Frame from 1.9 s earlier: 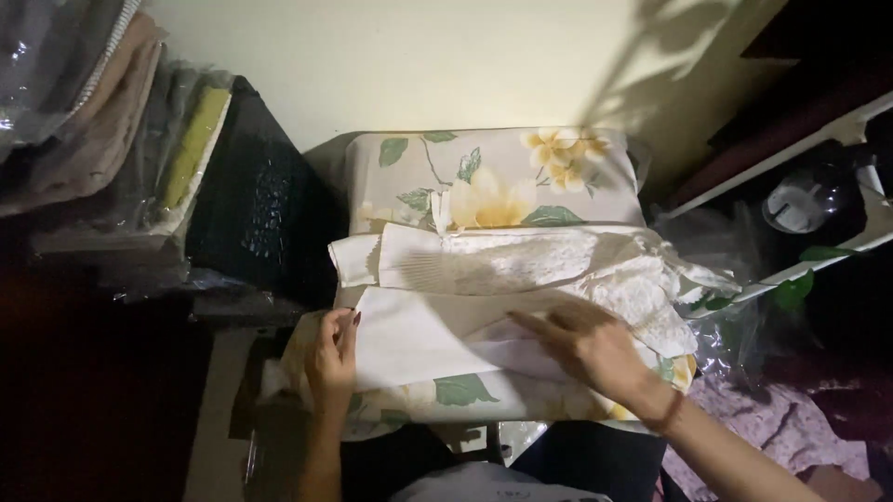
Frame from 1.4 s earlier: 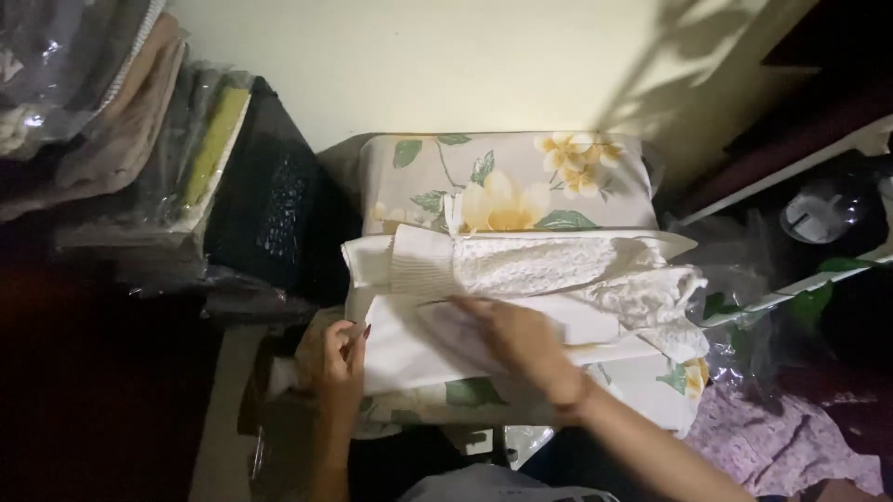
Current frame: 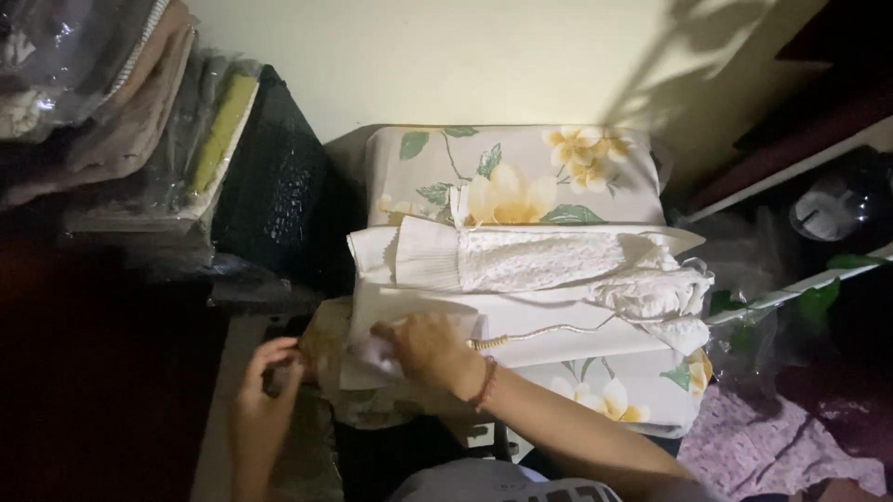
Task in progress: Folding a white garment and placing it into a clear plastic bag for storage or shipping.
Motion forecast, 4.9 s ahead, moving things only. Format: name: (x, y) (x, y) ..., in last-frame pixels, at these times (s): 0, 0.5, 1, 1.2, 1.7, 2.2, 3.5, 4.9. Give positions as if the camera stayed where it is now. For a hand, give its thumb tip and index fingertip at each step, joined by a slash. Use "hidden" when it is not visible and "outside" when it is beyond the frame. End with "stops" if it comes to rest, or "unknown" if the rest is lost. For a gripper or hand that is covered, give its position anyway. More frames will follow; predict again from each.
lilac clothes iron: (416, 349) (437, 358) (604, 347) (592, 344) (502, 323) (557, 171) (571, 174) (571, 174)
left hand: (305, 366)/(303, 349) (374, 335)/(377, 313) (413, 334)/(397, 295) (385, 329)/(368, 300) (368, 325)/(365, 326) (376, 324)/(370, 321) (380, 296)/(376, 292) (464, 302)/(449, 283)
right hand: (387, 354)/(381, 336) (417, 357)/(414, 340) (601, 337)/(591, 312) (594, 332)/(586, 307) (515, 289)/(499, 283) (554, 158)/(548, 137) (732, 245)/(738, 248) (710, 335)/(717, 332)

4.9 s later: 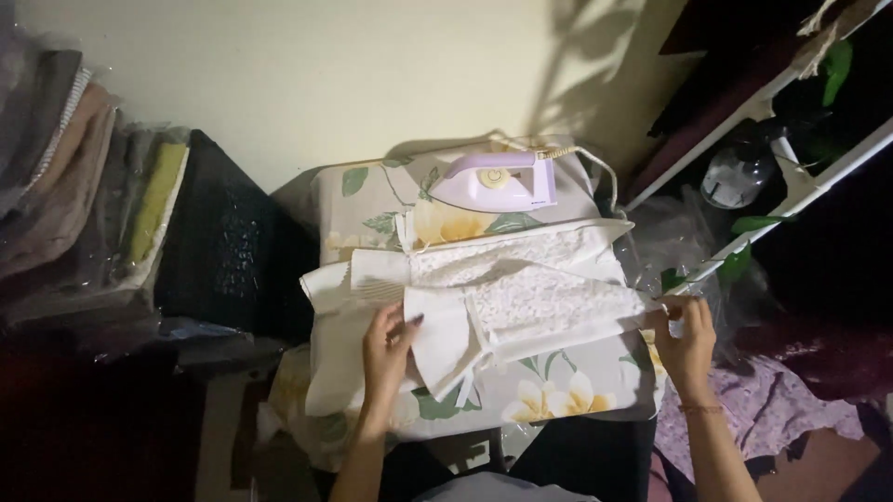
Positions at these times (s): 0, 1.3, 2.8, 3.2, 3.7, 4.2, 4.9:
white garment with lace sleeves: (474, 310) (469, 312) (469, 307) (469, 308) (468, 305) (428, 338) (423, 344)
left hand: (419, 320)/(403, 304) (332, 322)/(325, 336) (348, 292)/(320, 298) (318, 291)/(304, 292) (347, 297)/(331, 308) (273, 339)/(278, 342) (265, 353)/(265, 354)
right hand: (657, 310)/(661, 305) (491, 311)/(488, 274) (627, 304)/(630, 298) (552, 318)/(549, 297) (438, 354)/(431, 305) (380, 394)/(367, 342) (537, 240)/(537, 228)

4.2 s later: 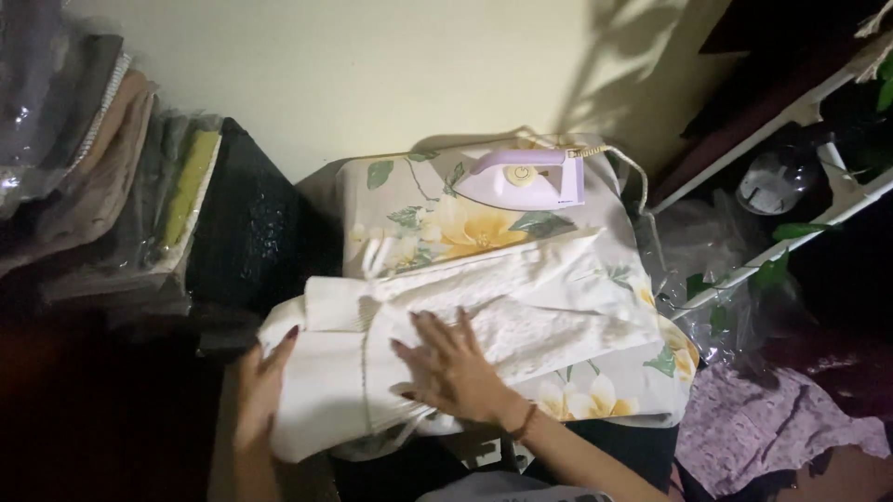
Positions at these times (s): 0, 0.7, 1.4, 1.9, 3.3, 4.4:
white garment with lace sleeves: (453, 337) (447, 344) (450, 335) (457, 338) (437, 358) (509, 305)
lilac clothes iron: (525, 181) (525, 181) (525, 181) (520, 184) (572, 244) (559, 188)
left hand: (300, 332)/(304, 334) (292, 345)/(291, 345) (282, 334)/(285, 337) (291, 347)/(298, 343) (288, 373)/(285, 364) (541, 350)/(529, 273)
right hand: (405, 391)/(394, 339) (567, 244)/(567, 231) (566, 227)/(573, 218) (515, 176)/(501, 144) (564, 209)/(556, 175) (493, 299)/(463, 292)

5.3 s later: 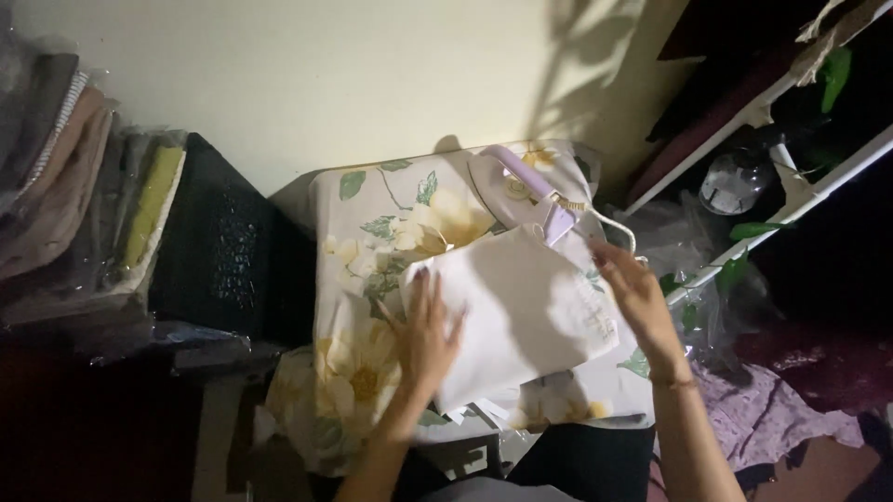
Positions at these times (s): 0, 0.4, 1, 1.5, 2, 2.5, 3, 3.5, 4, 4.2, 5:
white garment with lace sleeves: (509, 315) (507, 322) (506, 314) (494, 325) (508, 306) (506, 306) (491, 319) (496, 318) (493, 318) (489, 320) (353, 258)
lilac clothes iron: (526, 192) (526, 192) (518, 184) (486, 279) (433, 300) (446, 317) (533, 280) (599, 313) (566, 307) (566, 329) (582, 246)
left hand: (468, 312)/(439, 273) (420, 270)/(414, 261) (430, 347)/(418, 337) (448, 369)/(448, 362) (450, 385)/(446, 381) (412, 324)/(392, 295) (455, 304)/(434, 280) (442, 328)/(401, 303) (430, 311)/(422, 321) (445, 319)/(437, 319) (375, 260)/(348, 235)
right hand: (588, 262)/(580, 257) (510, 332)/(510, 292) (512, 174)/(512, 144) (457, 262)/(485, 254) (398, 278)/(421, 260) (430, 304)/(438, 288) (503, 252)/(531, 230) (578, 276)/(614, 260) (546, 278)/(577, 266) (546, 298)/(576, 291) (564, 215)/(591, 204)

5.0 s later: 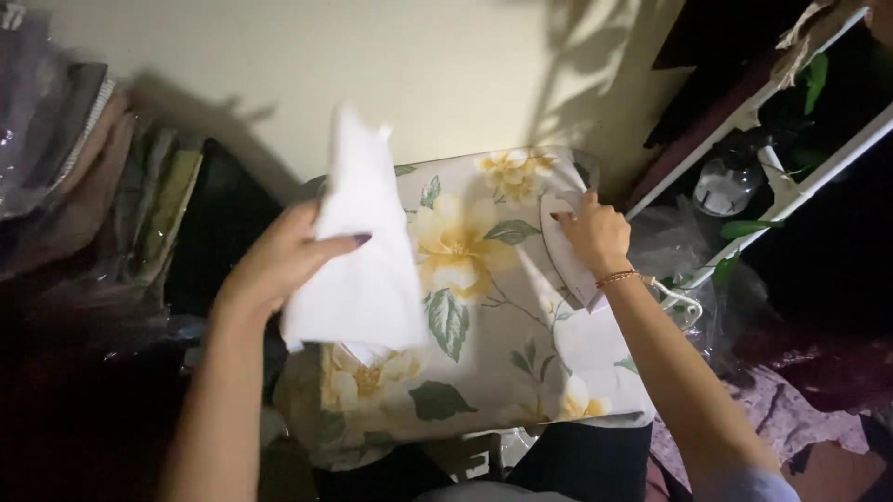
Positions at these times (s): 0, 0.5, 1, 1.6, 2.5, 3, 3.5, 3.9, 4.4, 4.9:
white garment with lace sleeves: (357, 251) (438, 328) (427, 318) (437, 328) stops
lilac clothes iron: (579, 248) (573, 249) (468, 364) (476, 287) (541, 245) stops
clear plastic bag: hidden hidden hidden hidden hidden (718, 282) (625, 293) (514, 306) (444, 351) (434, 350)
left hand: (378, 252)/(353, 230) (458, 434)/(482, 370) (419, 398)/(410, 382) (472, 365)/(432, 320) (475, 368)/(439, 318) (474, 367)/(439, 320) (482, 367)/(464, 321) (461, 341)/(450, 290) (443, 354)/(387, 300) (382, 359)/(350, 312)
right hand: (562, 218)/(588, 208) (556, 216)/(585, 204) (449, 342)/(461, 329) (445, 283)/(462, 254) (784, 262)/(780, 249) (749, 290)/(757, 306) unknown

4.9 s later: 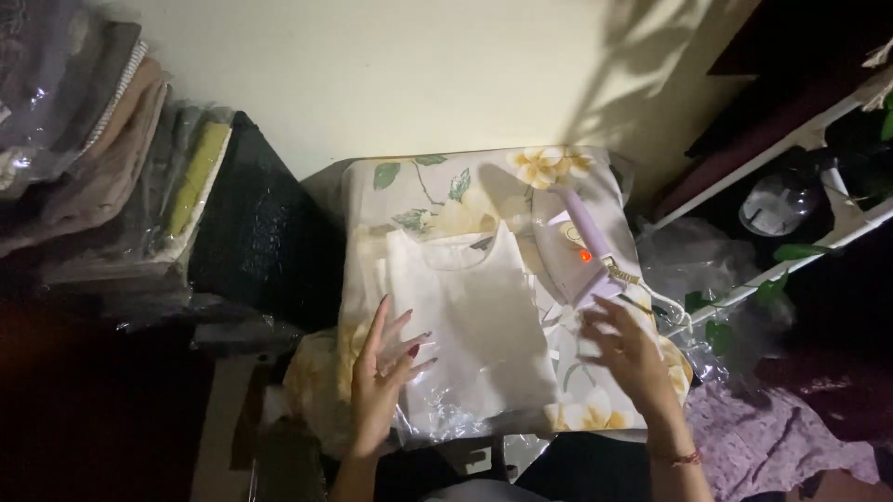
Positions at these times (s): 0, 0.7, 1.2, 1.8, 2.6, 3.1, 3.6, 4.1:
clear plastic bag: (467, 349) (473, 320) (466, 314) (468, 322) (451, 334) (470, 302) (412, 262) (423, 324)
left hand: (415, 354)/(383, 302) (502, 443)/(485, 377) (441, 377)/(448, 352) (438, 333)/(444, 305) (470, 337)/(479, 297) (474, 319)/(459, 276) (420, 333)/(421, 287) (378, 373)/(393, 339)
right hand: (586, 331)/(590, 299) (527, 262)/(518, 233) (556, 368)/(583, 350) (568, 346)/(563, 337) (533, 343)/(545, 328) (551, 308)/(547, 293) (479, 359)/(448, 343) (451, 396)/(447, 366)

